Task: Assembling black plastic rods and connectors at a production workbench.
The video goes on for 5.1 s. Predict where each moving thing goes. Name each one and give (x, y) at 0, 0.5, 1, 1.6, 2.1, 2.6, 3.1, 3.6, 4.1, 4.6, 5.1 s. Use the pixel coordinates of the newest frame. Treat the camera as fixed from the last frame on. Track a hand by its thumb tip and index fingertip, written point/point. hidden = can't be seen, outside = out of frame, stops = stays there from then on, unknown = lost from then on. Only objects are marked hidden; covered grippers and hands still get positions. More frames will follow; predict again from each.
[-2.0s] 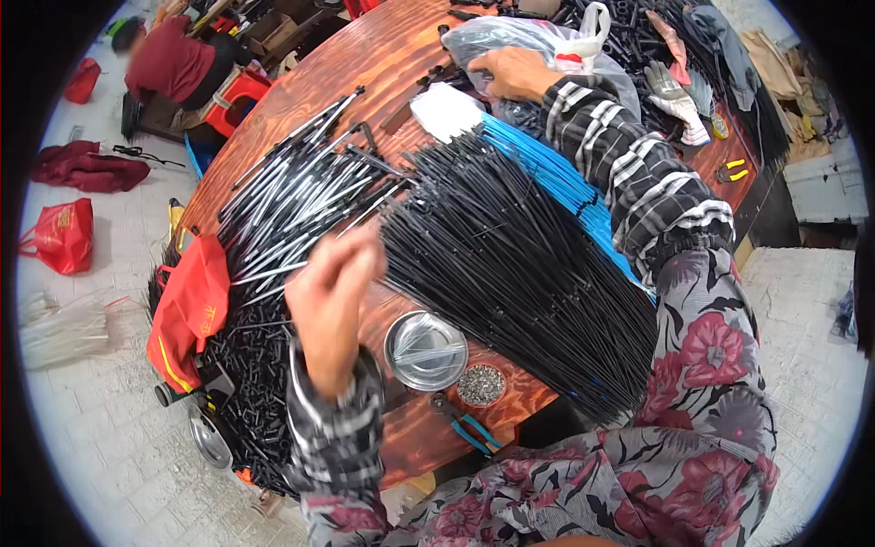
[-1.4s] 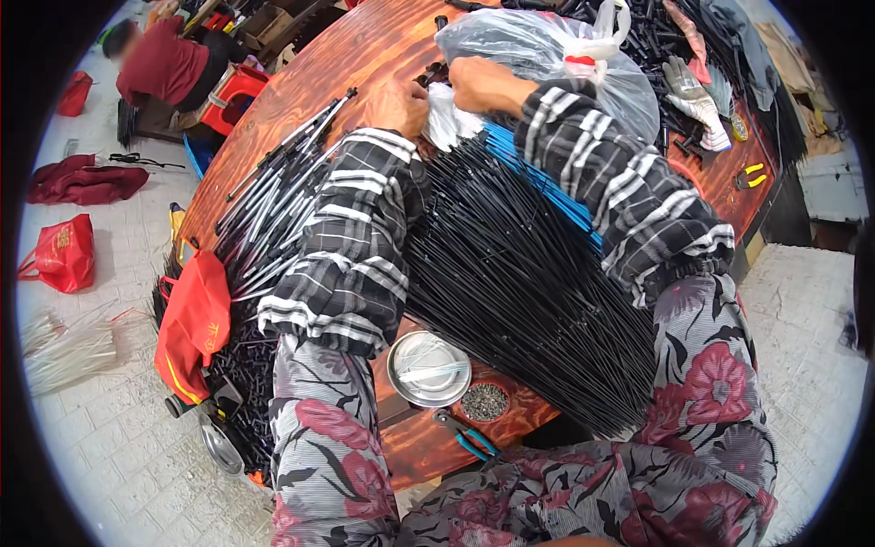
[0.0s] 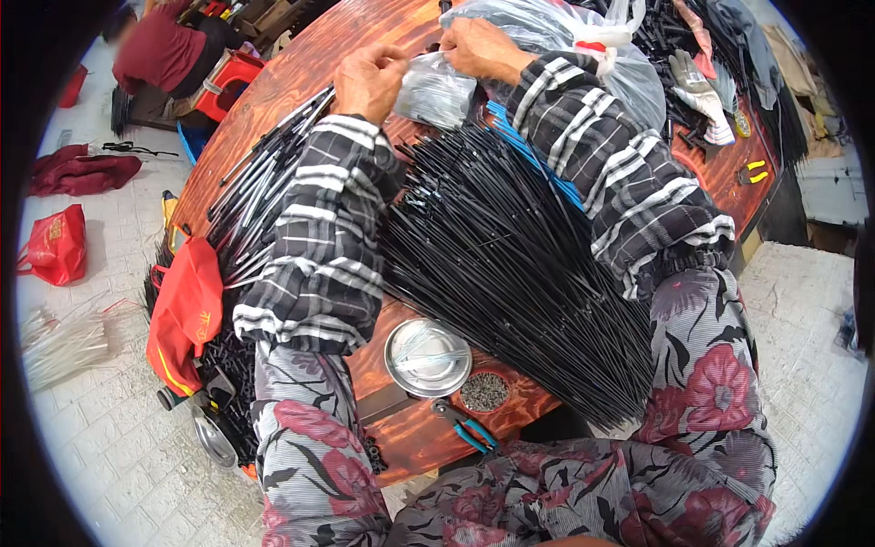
small clear plastic bag of metal wires: (435, 93) (447, 88) (432, 85) (426, 79) (393, 81) (401, 96) (413, 103) (406, 102) (409, 100) (414, 97) (417, 91)
left hand: (404, 64)/(401, 56) (424, 96)/(425, 92) (431, 104)/(432, 98) (422, 106)/(430, 102) (430, 121)/(433, 119) (378, 92)/(371, 95) (382, 88)/(386, 89) (382, 89)/(383, 89) (374, 99)/(380, 97) (375, 95)/(378, 96) (385, 95)/(385, 94)
right hand: (446, 55)/(446, 50) (443, 46)/(443, 43) (411, 50)/(411, 48) (407, 43)/(409, 39) (421, 97)/(407, 80) (410, 94)/(391, 84) (417, 88)/(405, 82) (409, 91)/(403, 84) (413, 90)/(407, 81) (425, 89)/(420, 79) (391, 57)/(386, 39)

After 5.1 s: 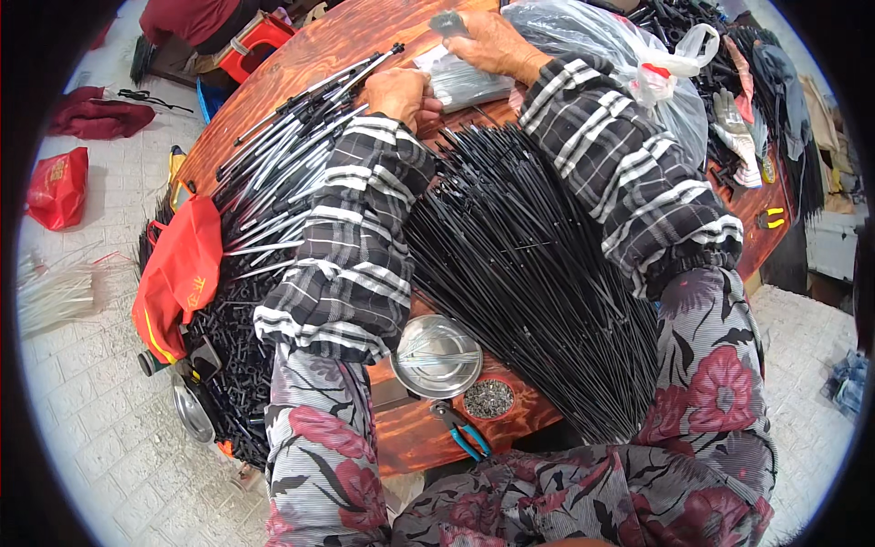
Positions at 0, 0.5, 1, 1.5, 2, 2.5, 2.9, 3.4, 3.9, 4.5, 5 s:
small clear plastic bag of metal wires: (462, 79) hidden hidden hidden hidden (498, 35) (496, 36) (493, 39) (486, 38) (496, 38) (487, 50)
handful of thin silver wires: (448, 25) (509, 158) (451, 310) (467, 289) (486, 283) (478, 300) (483, 310) (484, 316) (484, 316) (483, 314) (467, 325)
left hand: (429, 77)/(428, 77) (350, 89)/(363, 85) (385, 342)/(388, 333) (463, 312)/(449, 291) (457, 310)/(448, 291) (488, 339)/(487, 319) (482, 342)/(477, 322) (478, 341)/(472, 321) (474, 340)/(468, 322) (466, 343)/(463, 328) (438, 331)/(439, 322)
right hand: (442, 40)/(439, 21) (432, 112)/(426, 110) (469, 317)/(468, 309) (480, 308)/(472, 284) (573, 125)/(576, 132) (511, 19)/(506, 16) (515, 35)/(507, 25) (501, 37)/(495, 23) (499, 35)/(492, 25) (505, 47)/(503, 32) (484, 43)/(486, 36)

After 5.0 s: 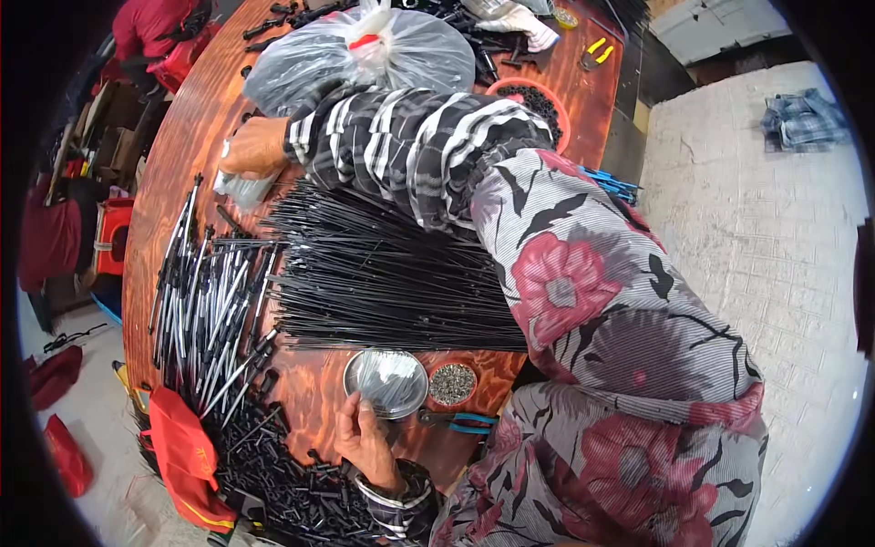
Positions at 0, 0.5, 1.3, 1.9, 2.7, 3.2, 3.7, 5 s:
handful of thin silver wires: hidden (215, 151) (360, 387) (362, 391) (373, 391) (366, 405) (382, 377) (376, 392)
left hand: (363, 404)/(361, 396) (377, 415)/(371, 404) (372, 423)/(366, 410) (378, 401)/(366, 391) (375, 408)/(358, 397) (383, 409)/(349, 398) (390, 375)/(360, 363) (483, 489)/(475, 477)
right hand: (240, 175)/(239, 167) (232, 141)/(227, 135) (388, 381)/(376, 379) (383, 382)/(365, 377) (397, 355)/(367, 357) (390, 355)/(379, 345) (389, 363)/(390, 350) (457, 338)/(449, 319)

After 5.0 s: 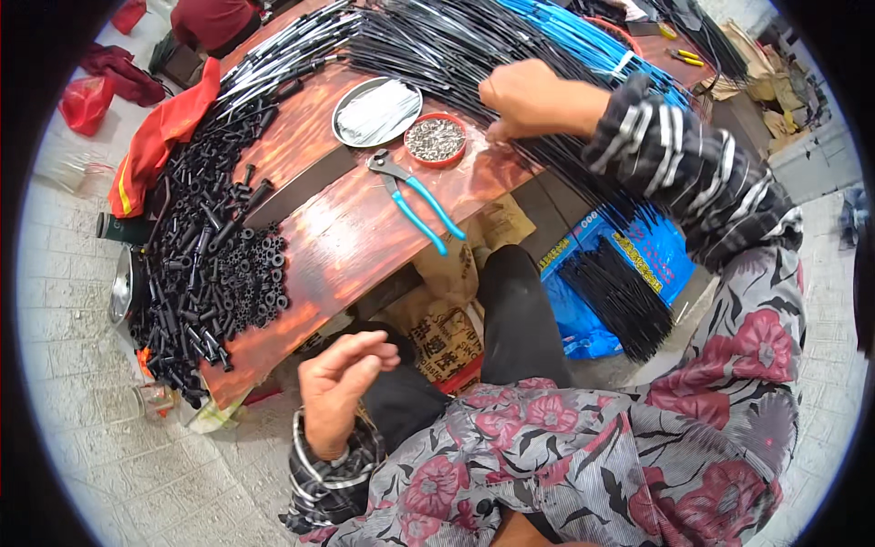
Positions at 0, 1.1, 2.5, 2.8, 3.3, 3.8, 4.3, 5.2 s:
bunch of thin black rods: hidden (512, 67) (487, 15) outside outside (244, 7) (133, 185) (294, 430)
left hand: (373, 361)/(380, 335) (402, 391)/(406, 377) (406, 375)/(409, 364) (403, 377)/(407, 367) (403, 374)/(406, 364) (415, 379)/(418, 365) (401, 400)/(404, 386) (306, 444)/(298, 390)
right hand: (500, 133)/(504, 105) (522, 66)/(525, 60) (491, 15)/(513, 14) outside outside (202, 40)/(248, 88) (227, 256)/(251, 242) (407, 468)/(408, 437)

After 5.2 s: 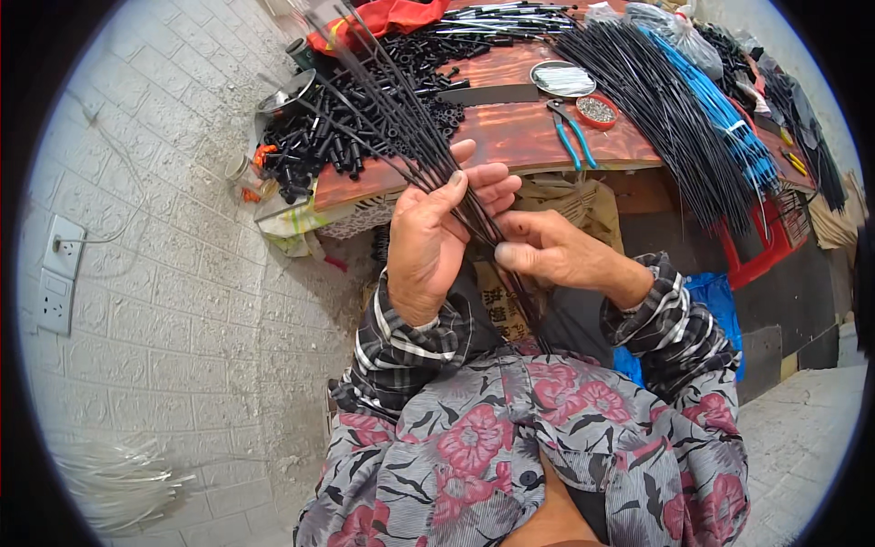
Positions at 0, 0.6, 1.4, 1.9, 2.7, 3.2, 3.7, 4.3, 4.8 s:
bunch of thin black rods: (440, 171) (451, 176) (453, 180) (451, 186) (462, 174) (448, 179) (412, 207) (405, 242) (404, 245)
single thin black hinged rod: hidden hidden hidden hidden hidden hidden (561, 40) (684, 98) (672, 144)
left hand: (453, 170)/(468, 145) (459, 169)/(476, 151) (463, 172)/(480, 155) (459, 183)/(474, 160) (467, 191)/(485, 162) (457, 163)/(476, 156) (422, 203)/(433, 179) (386, 215)/(402, 193) (386, 219)/(402, 194)
right hand: (496, 260)/(500, 256) (484, 209)/(490, 228) (485, 202)/(483, 202) (477, 220)/(483, 219) (481, 212)/(480, 216) (480, 217)/(483, 219) (585, 128)/(578, 130) (693, 91)/(696, 95) (676, 170)/(680, 163)

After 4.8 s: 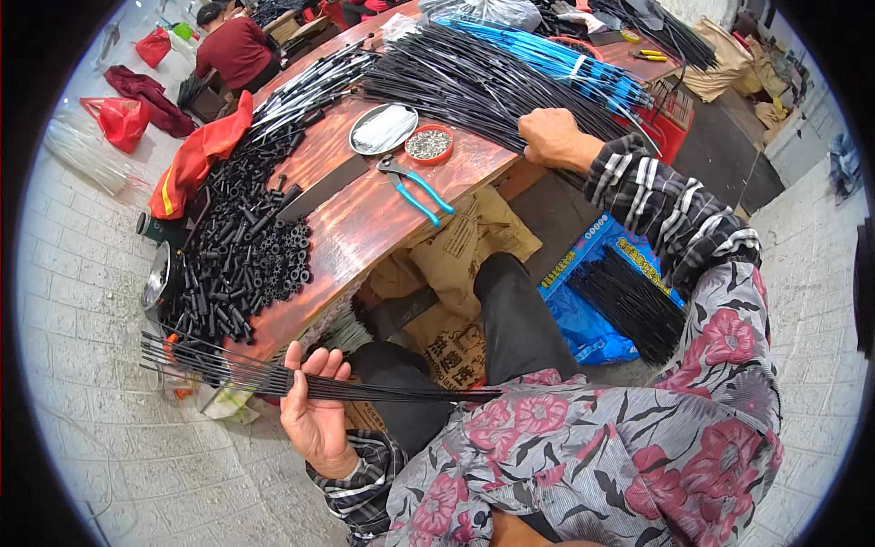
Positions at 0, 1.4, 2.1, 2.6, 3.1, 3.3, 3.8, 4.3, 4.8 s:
bunch of thin black rods: (321, 388) (269, 239) (315, 247) (323, 256) (339, 244) (329, 253) (338, 251) (329, 242) (335, 243)
left hand: (292, 377)/(293, 343) (194, 151)/(230, 122) (344, 263)/(356, 251) (275, 223)/(270, 191) (287, 197)/(311, 172) (295, 193)/(319, 180) (319, 185)/(338, 171) (309, 210)/(328, 194) (313, 201)/(331, 186)
right hand: (534, 146)/(534, 136) (283, 277)/(294, 289) (395, 323)/(401, 318) (414, 308)/(419, 304) (415, 316)/(416, 311) (437, 312)/(434, 299) (308, 192)/(266, 179) (419, 133)/(409, 128) (415, 131)/(410, 132)

